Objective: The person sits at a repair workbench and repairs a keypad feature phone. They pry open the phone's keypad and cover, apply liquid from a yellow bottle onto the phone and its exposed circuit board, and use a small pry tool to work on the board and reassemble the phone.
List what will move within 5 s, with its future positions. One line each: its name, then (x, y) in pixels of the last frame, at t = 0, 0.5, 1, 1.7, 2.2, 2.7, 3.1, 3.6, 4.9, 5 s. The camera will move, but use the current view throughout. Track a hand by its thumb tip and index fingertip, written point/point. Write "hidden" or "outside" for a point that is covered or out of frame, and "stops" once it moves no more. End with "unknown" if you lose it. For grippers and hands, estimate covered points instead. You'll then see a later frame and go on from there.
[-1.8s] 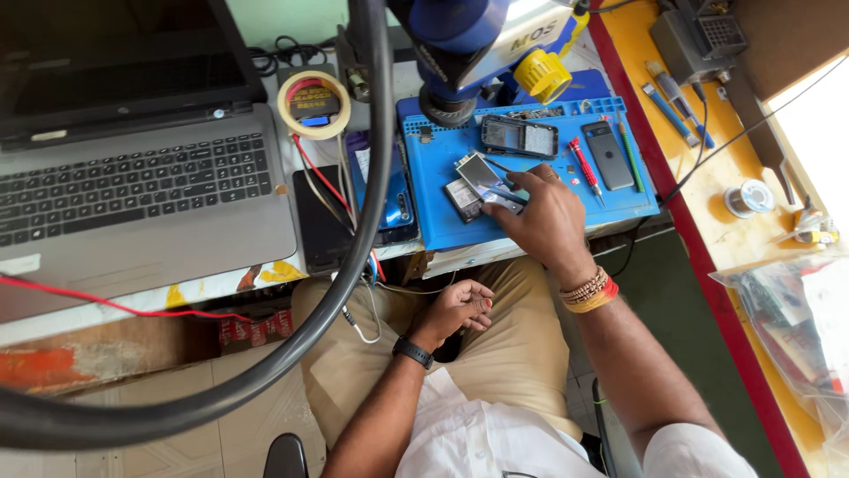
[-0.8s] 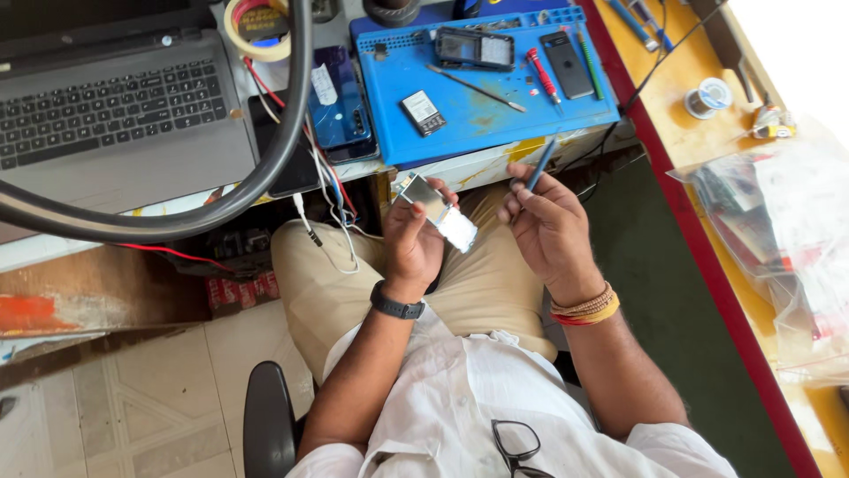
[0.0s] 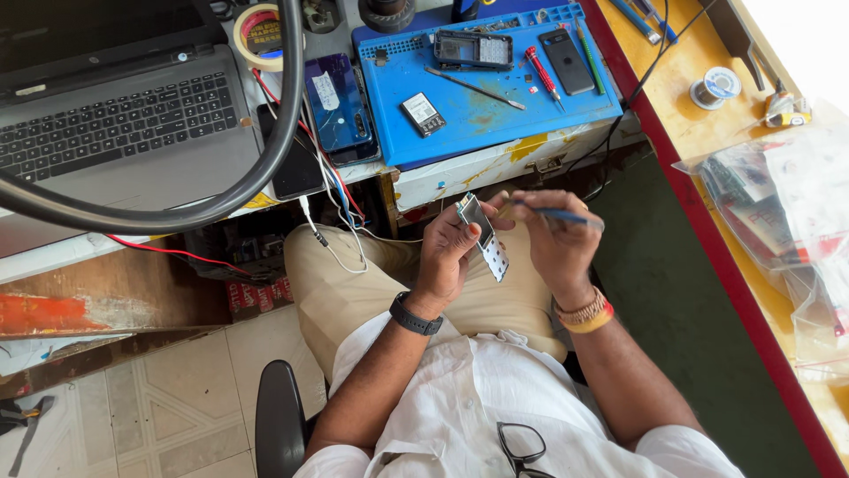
small blue-handled brush: (552, 212) (541, 218) (550, 200) (547, 196) (527, 230) (535, 238) (561, 199) (533, 216) (568, 184) (567, 191)
white keypad dome sheet: (495, 258) (480, 266) (477, 267) (476, 270) (471, 265) (471, 266) (475, 266) stops
left hand: (473, 228)/(491, 211) (449, 228)/(492, 214) (458, 218)/(495, 229) (464, 216)/(501, 231) (454, 214)/(494, 223) (457, 215)/(498, 220) (460, 217)/(500, 221) (460, 215)/(496, 227) (460, 214)/(504, 211) (455, 212)/(501, 207)
right hand: (524, 203)/(533, 199) (494, 245)/(502, 232) (499, 208)/(507, 204) (498, 209)/(507, 208) (503, 224)/(508, 220) (508, 232)/(512, 232) (505, 211)/(516, 208) (500, 206)/(511, 205) (522, 182)/(528, 182) (526, 188)/(532, 189)

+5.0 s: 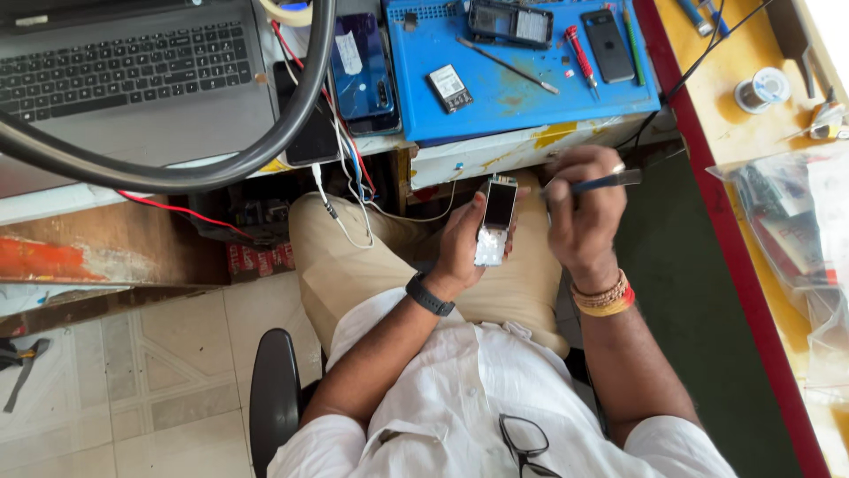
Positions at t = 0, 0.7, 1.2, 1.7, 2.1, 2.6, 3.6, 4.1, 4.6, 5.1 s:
phone circuit board with screen: (496, 220) (454, 173) (422, 122) (410, 110) (464, 126) (480, 98) (479, 98) (481, 92) stops
small blue-handled brush: (593, 183) (559, 137) (480, 46) (490, 41) stops
white keypad dome sheet: (491, 247) (469, 197) (439, 105) (431, 91) (485, 107) (491, 81) stops
left hand: (473, 195)/(519, 193) (428, 160)/(456, 136) (434, 142)/(401, 111) (414, 132)/(386, 99) (433, 93)/(476, 94) (478, 95)/(494, 59) (477, 101)/(488, 67) (481, 97)/(493, 59) (481, 101)/(489, 59) (487, 98)/(494, 51)
right hand: (553, 176)/(559, 178) (554, 158)/(553, 144) (478, 72)/(488, 48) (450, 83)/(453, 62) (498, 105)/(499, 92) (505, 72)/(528, 61) (496, 75)/(525, 89) (499, 75)/(526, 85) (499, 80)/(532, 87) (502, 80)/(533, 92)

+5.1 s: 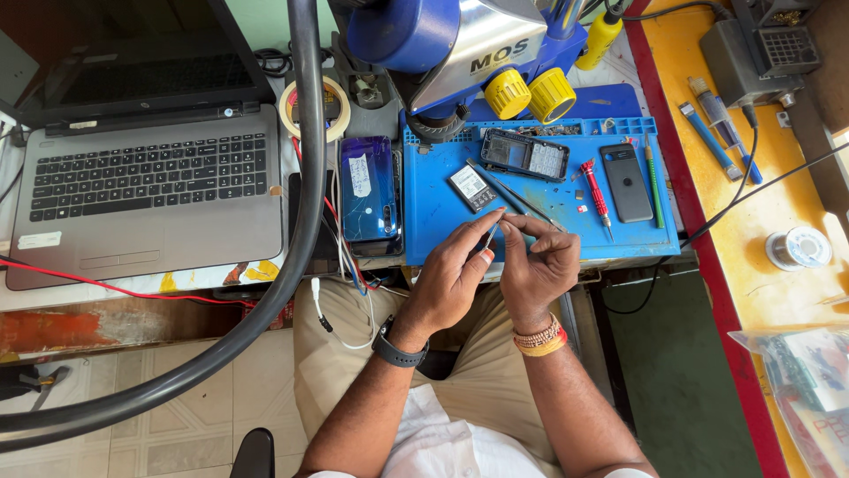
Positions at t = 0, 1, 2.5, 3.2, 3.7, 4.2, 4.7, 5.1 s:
left hand: (488, 252)/(499, 207) (478, 249)/(495, 210) (481, 252)/(497, 209) (478, 253)/(496, 216) (476, 251)/(499, 222) (478, 249)/(497, 218) (477, 246)/(496, 219) (476, 234)/(489, 230)
right hand: (507, 225)/(538, 244) (498, 223)/(524, 251) (502, 218)/(525, 249) (501, 223)/(530, 227) (504, 223)/(529, 232) (504, 224)/(529, 235) (504, 223)/(528, 236) (511, 223)/(516, 211)

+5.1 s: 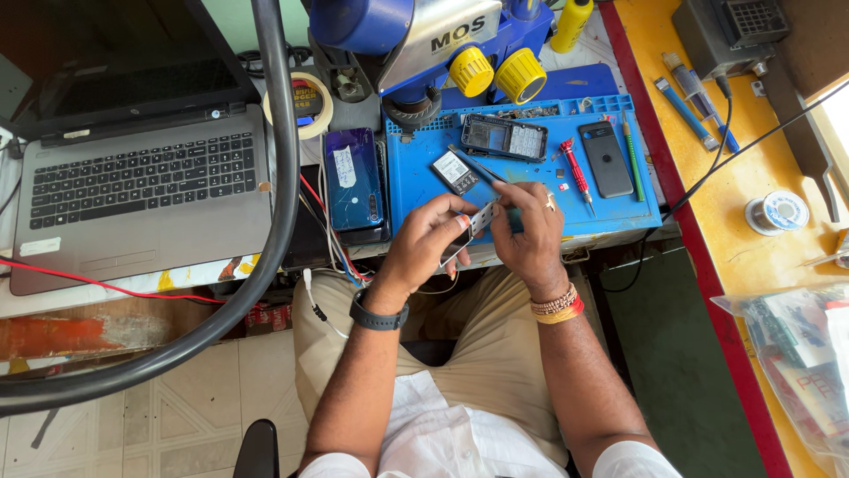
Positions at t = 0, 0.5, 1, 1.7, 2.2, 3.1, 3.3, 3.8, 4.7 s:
phone circuit board with screen: (468, 234) (462, 183) (455, 188) (471, 226) (457, 216) stops
white keypad dome sheet: (484, 216) (485, 200) (477, 205) (478, 208) (461, 205) (457, 208) stops
left hand: (463, 219)/(477, 215) (413, 181)/(457, 187) (457, 209)/(459, 154) (476, 234)/(475, 193) (474, 204)/(469, 195) (472, 212)/(474, 190) stops
right hand: (497, 205)/(499, 192) (502, 198)/(503, 189) (501, 199)/(493, 192) (495, 205)/(485, 185) (482, 202)/(505, 202) (477, 201)/(494, 228) (474, 201)/(495, 230) stops

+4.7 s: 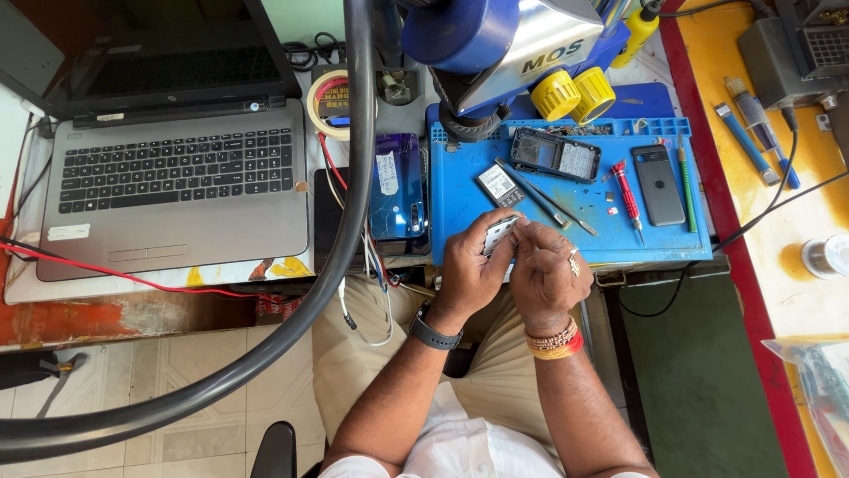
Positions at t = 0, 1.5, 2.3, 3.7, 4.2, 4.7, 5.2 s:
phone circuit board with screen: (495, 239) (496, 240) (497, 245) (495, 248) (494, 251) (509, 239) (511, 227)
white keypad dome sheet: (499, 232) (498, 233) (502, 240) (496, 242) (495, 246) (512, 221) (511, 225)
left hand: (512, 236)/(514, 210) (513, 235)/(511, 208) (515, 242)/(515, 220) (511, 240)/(510, 227) (515, 245)/(512, 225) (509, 231)/(509, 221) (508, 221)/(508, 206)
right hand: (517, 224)/(537, 259) (518, 220)/(536, 252) (520, 231)/(552, 243) (517, 240)/(537, 231) (516, 237)/(527, 235) (531, 223)/(541, 224) (522, 233)/(531, 239)

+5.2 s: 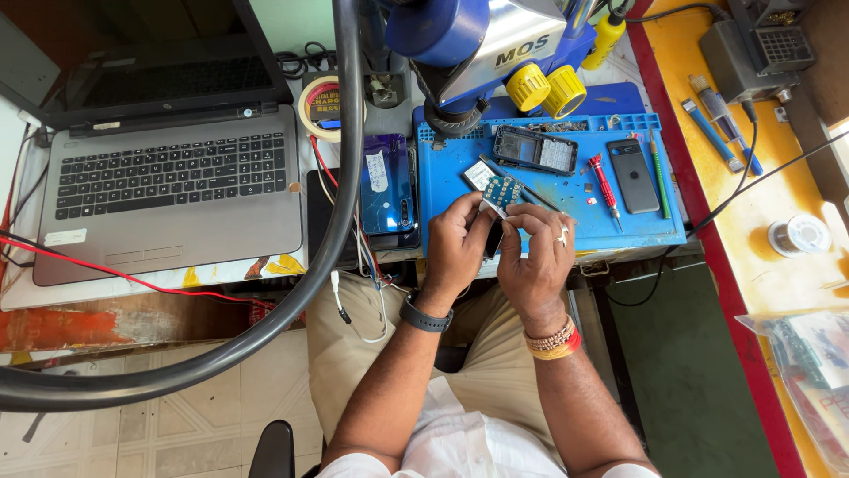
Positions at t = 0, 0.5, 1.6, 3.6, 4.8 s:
phone circuit board with screen: (496, 212) (495, 203) (453, 222) (473, 232) (493, 223)
white keypad dome sheet: (496, 210) (503, 208) (514, 205) hidden hidden
left hand: (494, 208)/(494, 195) (500, 222)/(498, 187) (474, 240)/(449, 195) (482, 247)/(470, 202) (486, 233)/(497, 201)
right hand: (507, 217)/(515, 221) (516, 216)/(525, 219) (537, 206)/(537, 205) (805, 20)/(799, 2) outside

